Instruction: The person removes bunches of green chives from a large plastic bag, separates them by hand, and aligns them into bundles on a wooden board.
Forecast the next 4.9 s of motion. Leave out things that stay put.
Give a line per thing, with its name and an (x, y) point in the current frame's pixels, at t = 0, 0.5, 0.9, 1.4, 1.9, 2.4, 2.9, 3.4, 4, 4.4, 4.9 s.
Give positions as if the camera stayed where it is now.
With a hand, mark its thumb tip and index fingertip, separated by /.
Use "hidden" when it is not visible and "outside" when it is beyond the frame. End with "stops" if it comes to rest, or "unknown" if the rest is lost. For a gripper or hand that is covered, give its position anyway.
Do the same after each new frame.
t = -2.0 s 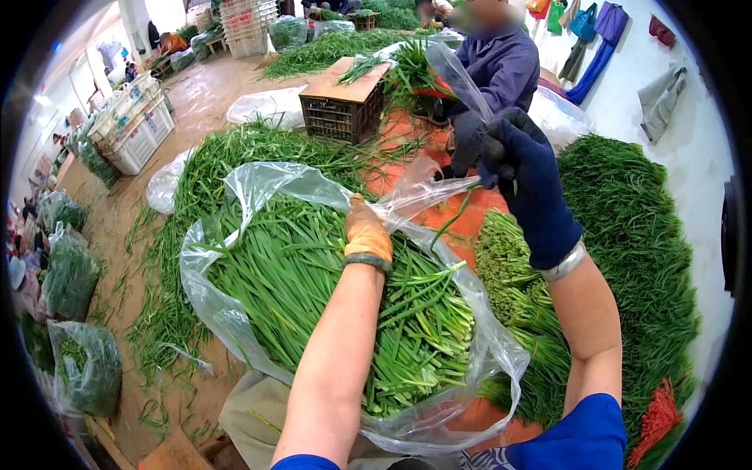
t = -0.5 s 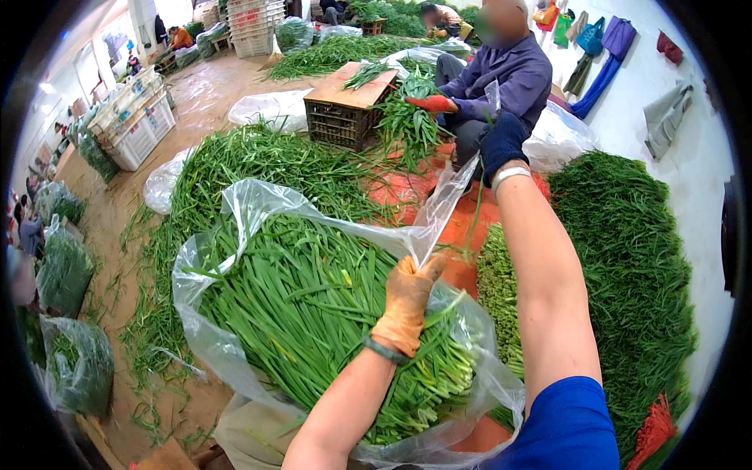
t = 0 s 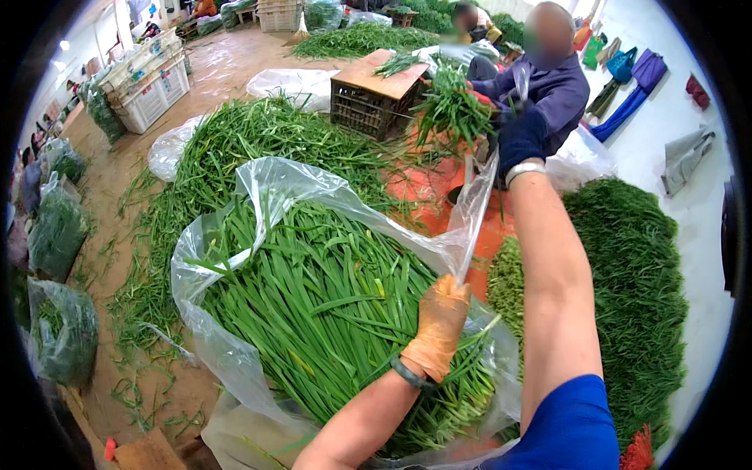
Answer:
large clear plastic bag of chives: (335, 311) (355, 313) (358, 316) (355, 307) (359, 297) (352, 297) (350, 305) (367, 286) (354, 339) stops
torn strip of clear plastic: (488, 164) (593, 178) (556, 340) (471, 400) (480, 390) (450, 315) (551, 370) hidden outside (120, 349) (120, 349)
left hand: (466, 287)/(463, 293) (458, 268)/(457, 272) (433, 254)/(440, 266) (394, 239)/(403, 246) (395, 241)/(420, 242) (399, 243)/(431, 244) (395, 237)/(419, 238) (427, 236)/(423, 227) (255, 416)/(273, 394) (200, 414)/(220, 397) (277, 379)/(180, 352)
right hand: (505, 103)/(508, 105) (650, 104)/(653, 126) (635, 371)/(627, 378) outside (494, 259)/(482, 250) (430, 259)/(433, 251) (595, 404)/(599, 396) unknown

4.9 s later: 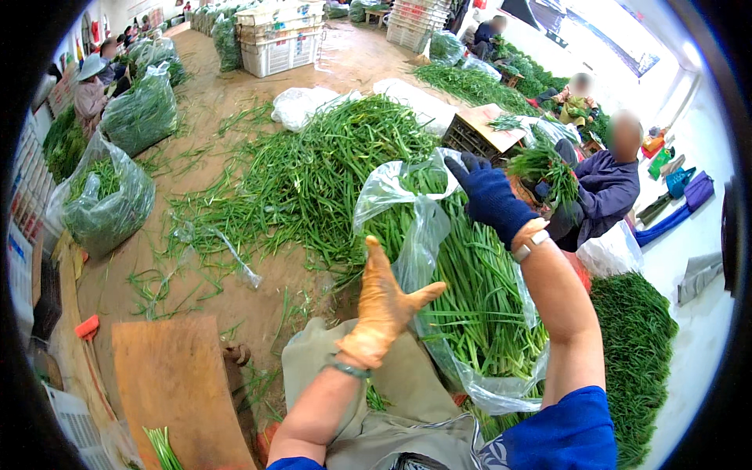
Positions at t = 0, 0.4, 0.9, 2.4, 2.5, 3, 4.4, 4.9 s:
large clear plastic bag of chives: (464, 282) (441, 264) (419, 282) (437, 277) (437, 281) (426, 279) (458, 273) (458, 273)
left hand: (429, 283)/(369, 235) (344, 286)/(344, 277) (351, 322)/(356, 314) (459, 396)/(487, 376) (454, 406)/(479, 388) (445, 408)/(451, 393) (384, 407)/(393, 395) (465, 327)/(473, 337)
right hand: (465, 202)/(442, 162) (430, 154)/(430, 148) (412, 173)/(417, 168) (544, 320)/(543, 295) (543, 314)/(543, 288) (541, 336)/(543, 322) (461, 348)/(500, 299) (514, 312)/(510, 279)

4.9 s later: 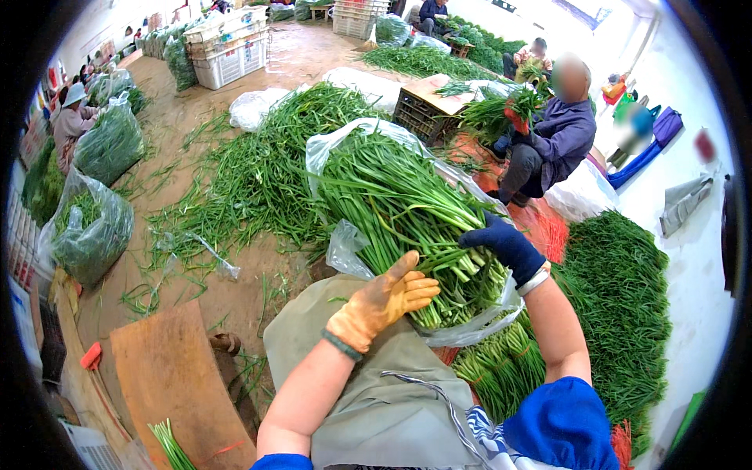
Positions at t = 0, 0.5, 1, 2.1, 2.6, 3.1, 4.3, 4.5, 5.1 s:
bunch of green chives: (423, 217) (389, 231) (393, 235) (381, 253) (359, 265) (207, 215) (106, 271) (102, 305) (95, 326)
left hand: (408, 257)/(429, 274) (404, 266)/(418, 262) (393, 279)/(414, 274) (384, 312)/(406, 299) (374, 332)/(382, 333) (254, 338)/(270, 317) (152, 342)/(103, 293) (154, 355)/(118, 318) (103, 324)/(89, 314)
right hand: (464, 243)/(457, 215) (403, 312)/(420, 257) (423, 312)/(430, 257) (405, 296)/(400, 295) (382, 322)/(385, 305) (400, 285)/(393, 252) (140, 349)/(125, 301) (145, 366)/(117, 330) (155, 379)/(128, 331)

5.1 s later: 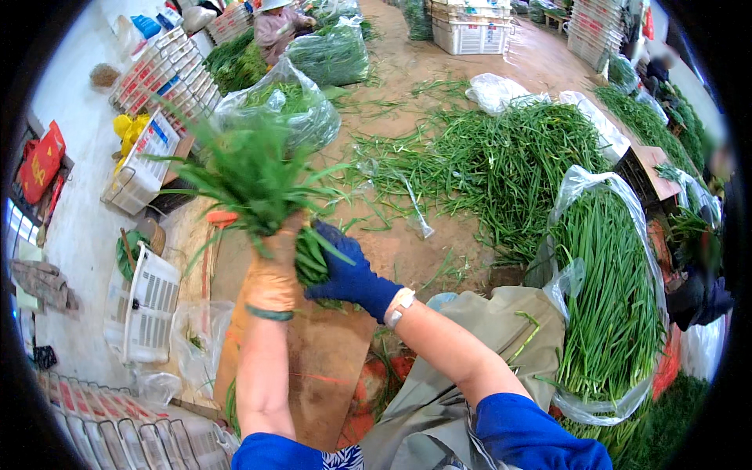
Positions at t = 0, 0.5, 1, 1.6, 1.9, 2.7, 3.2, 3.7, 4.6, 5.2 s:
bunch of green chives: (276, 206) (207, 238) (227, 238) (214, 268) (221, 268) (216, 260) (197, 258) (202, 242) (217, 175) (235, 219)
left hand: (297, 213)/(283, 195) (156, 195)/(174, 166) (185, 210)/(198, 181) (136, 237)/(151, 214) (157, 233)/(179, 218) (143, 213)/(165, 194) (121, 216)/(135, 199) (134, 188)/(155, 174) (137, 117)/(153, 112) (143, 204)/(159, 198)
right hand: (310, 285)/(312, 229) (407, 261)/(408, 250) (391, 251)/(380, 246) (435, 251)/(442, 217) (318, 279)/(302, 244) (392, 330)/(376, 320) (378, 301)/(350, 270) (362, 305)/(357, 266) (402, 296)/(399, 268) (433, 268)/(421, 266)

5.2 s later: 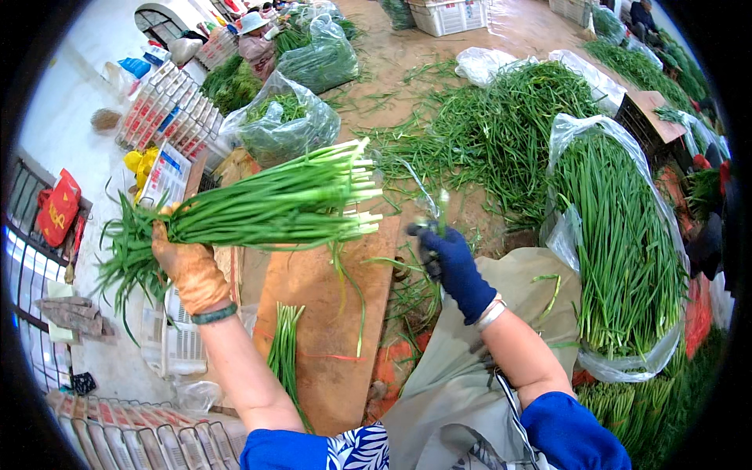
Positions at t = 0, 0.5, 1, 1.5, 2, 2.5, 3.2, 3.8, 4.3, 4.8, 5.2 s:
bunch of green chives: (241, 215) (265, 250) (240, 256) (249, 269) (252, 272) (252, 276) (265, 266) (275, 273) (296, 291) (286, 296) (281, 305)
left hand: (161, 213)/(174, 206) (186, 247)/(195, 240) (170, 266)/(175, 263) (173, 291)/(175, 289) (171, 299)/(182, 306) (181, 304)/(184, 303) (226, 289)/(222, 282) (259, 295)/(246, 288) (239, 295)/(244, 295) (214, 309)/(220, 311) (215, 316)/(213, 309)
right hand: (426, 233)/(415, 233) (371, 250)/(361, 248) (469, 218)/(459, 216) (372, 275)/(376, 291) (376, 266)/(366, 281) (428, 251)/(428, 234) (399, 269)/(394, 248) (431, 234)/(421, 219) (379, 331)/(381, 320) (421, 295)/(428, 292) (363, 285)/(361, 297)

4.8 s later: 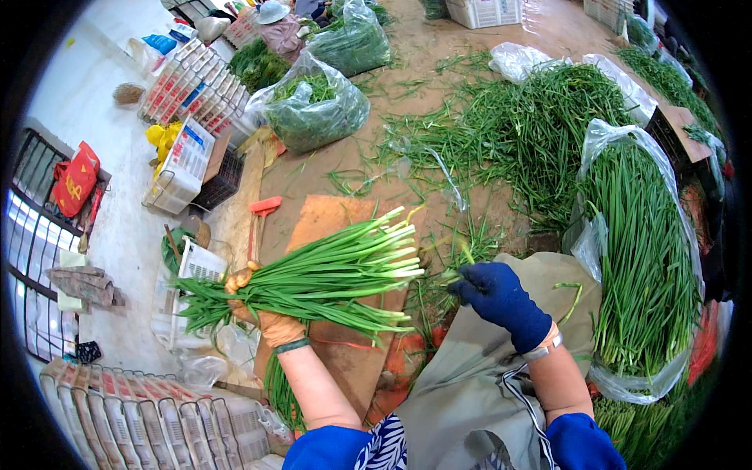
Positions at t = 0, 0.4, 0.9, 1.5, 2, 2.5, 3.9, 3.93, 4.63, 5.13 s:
bunch of green chives: (305, 278) (300, 288) (276, 297) (290, 303) (297, 296) (283, 299) (280, 280) (275, 280) (279, 191) (307, 252)
left hand: (230, 287)/(236, 289) (229, 294)/(228, 288) (204, 301)/(208, 302) (215, 308)/(209, 299) (215, 299)/(222, 298) (206, 292)/(214, 299) (208, 270)/(216, 271) (212, 266)/(219, 264) (303, 182)/(295, 167) (307, 229)/(308, 200)
right hand: (445, 290)/(452, 287) (387, 274)/(383, 286) (453, 241)/(455, 224) (420, 269)/(422, 266) (393, 309)/(382, 296) (458, 284)/(454, 278) (409, 293)/(412, 260) (393, 305)/(397, 260) (340, 265)/(352, 182) (333, 290)/(317, 257)

